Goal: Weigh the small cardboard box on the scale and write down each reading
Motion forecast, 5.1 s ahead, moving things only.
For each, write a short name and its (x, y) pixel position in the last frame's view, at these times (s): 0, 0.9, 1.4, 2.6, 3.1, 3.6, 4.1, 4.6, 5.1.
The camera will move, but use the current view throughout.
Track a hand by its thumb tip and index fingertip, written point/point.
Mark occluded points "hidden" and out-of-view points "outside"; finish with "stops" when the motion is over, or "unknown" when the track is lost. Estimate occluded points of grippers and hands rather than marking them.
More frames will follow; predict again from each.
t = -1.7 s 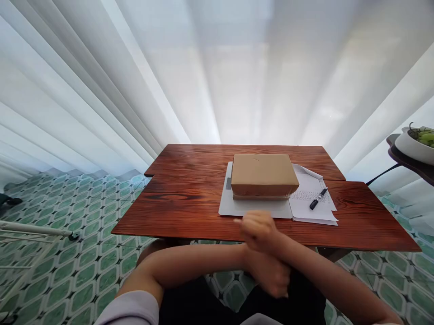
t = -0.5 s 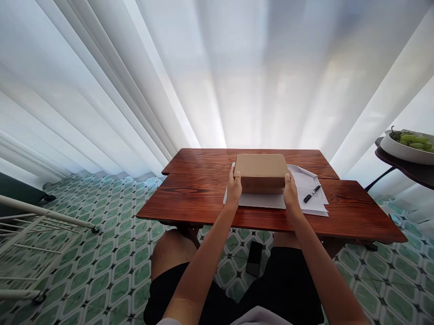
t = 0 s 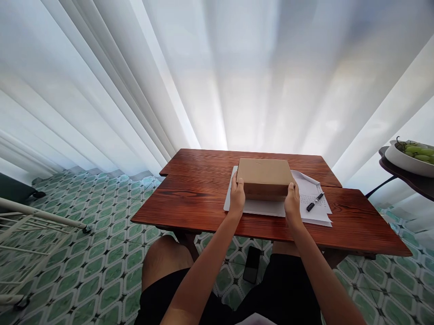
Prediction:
small brown cardboard box: (264, 177) (265, 175) (260, 176) (192, 184) stops
left hand: (240, 178)/(236, 171) (237, 176)/(234, 169) (230, 179)/(227, 172) (158, 195)/(155, 189) (160, 199)/(156, 193) (159, 198)/(155, 192) (164, 192)/(164, 180) (265, 207)/(276, 200) (326, 238)/(329, 236)
right hand: (293, 182)/(291, 177) (295, 182)/(293, 175) (288, 183)/(288, 175) (209, 180)/(216, 173) (209, 182)/(216, 175) (209, 183)/(216, 175) (233, 188)/(225, 182) (287, 194)/(279, 198) (324, 193)/(319, 189)

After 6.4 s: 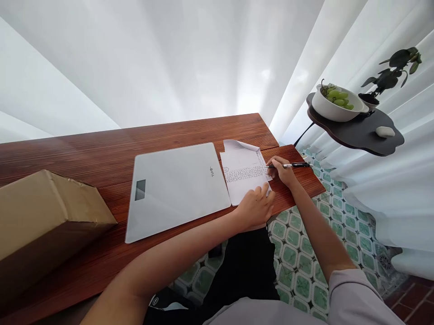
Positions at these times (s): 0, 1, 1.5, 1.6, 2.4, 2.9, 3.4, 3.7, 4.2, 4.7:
black pen: (290, 165) (285, 165) (284, 165) (284, 165) (284, 164) (285, 163) (292, 166) (268, 164) (248, 155) (248, 156)
left hand: (273, 205)/(269, 196) (270, 197)/(269, 192) (270, 197)/(269, 191) (270, 197)/(269, 191) (270, 197)/(270, 191) (270, 197)/(270, 191) (270, 197)/(269, 193) (269, 198)/(270, 196) (271, 199)/(270, 196) (273, 199)/(272, 196)
right hand: (271, 158)/(268, 165) (264, 164)/(271, 172) (265, 164)/(272, 172) (265, 164)/(272, 172) (265, 164)/(272, 172) (266, 164)/(272, 172) (273, 155)/(274, 162) (267, 159)/(269, 155) (259, 157)/(257, 153) (263, 153)/(264, 150)

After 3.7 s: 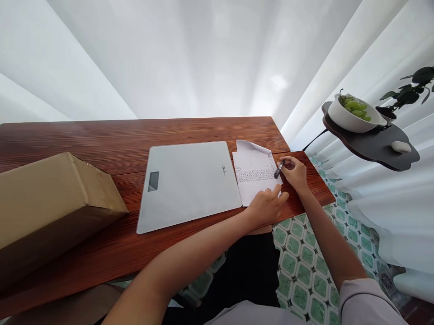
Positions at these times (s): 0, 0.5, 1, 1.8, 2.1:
black pen: (279, 168) (259, 157) stops
left hand: (279, 203)/(279, 200) (280, 204)/(279, 201) (283, 204)/(281, 201) (224, 230)/(225, 226) (99, 267)/(112, 262)
right hand: (278, 163)/(280, 159) (269, 161)/(268, 156) (274, 157)/(276, 153) (278, 150)/(280, 158) (276, 153)/(282, 158)

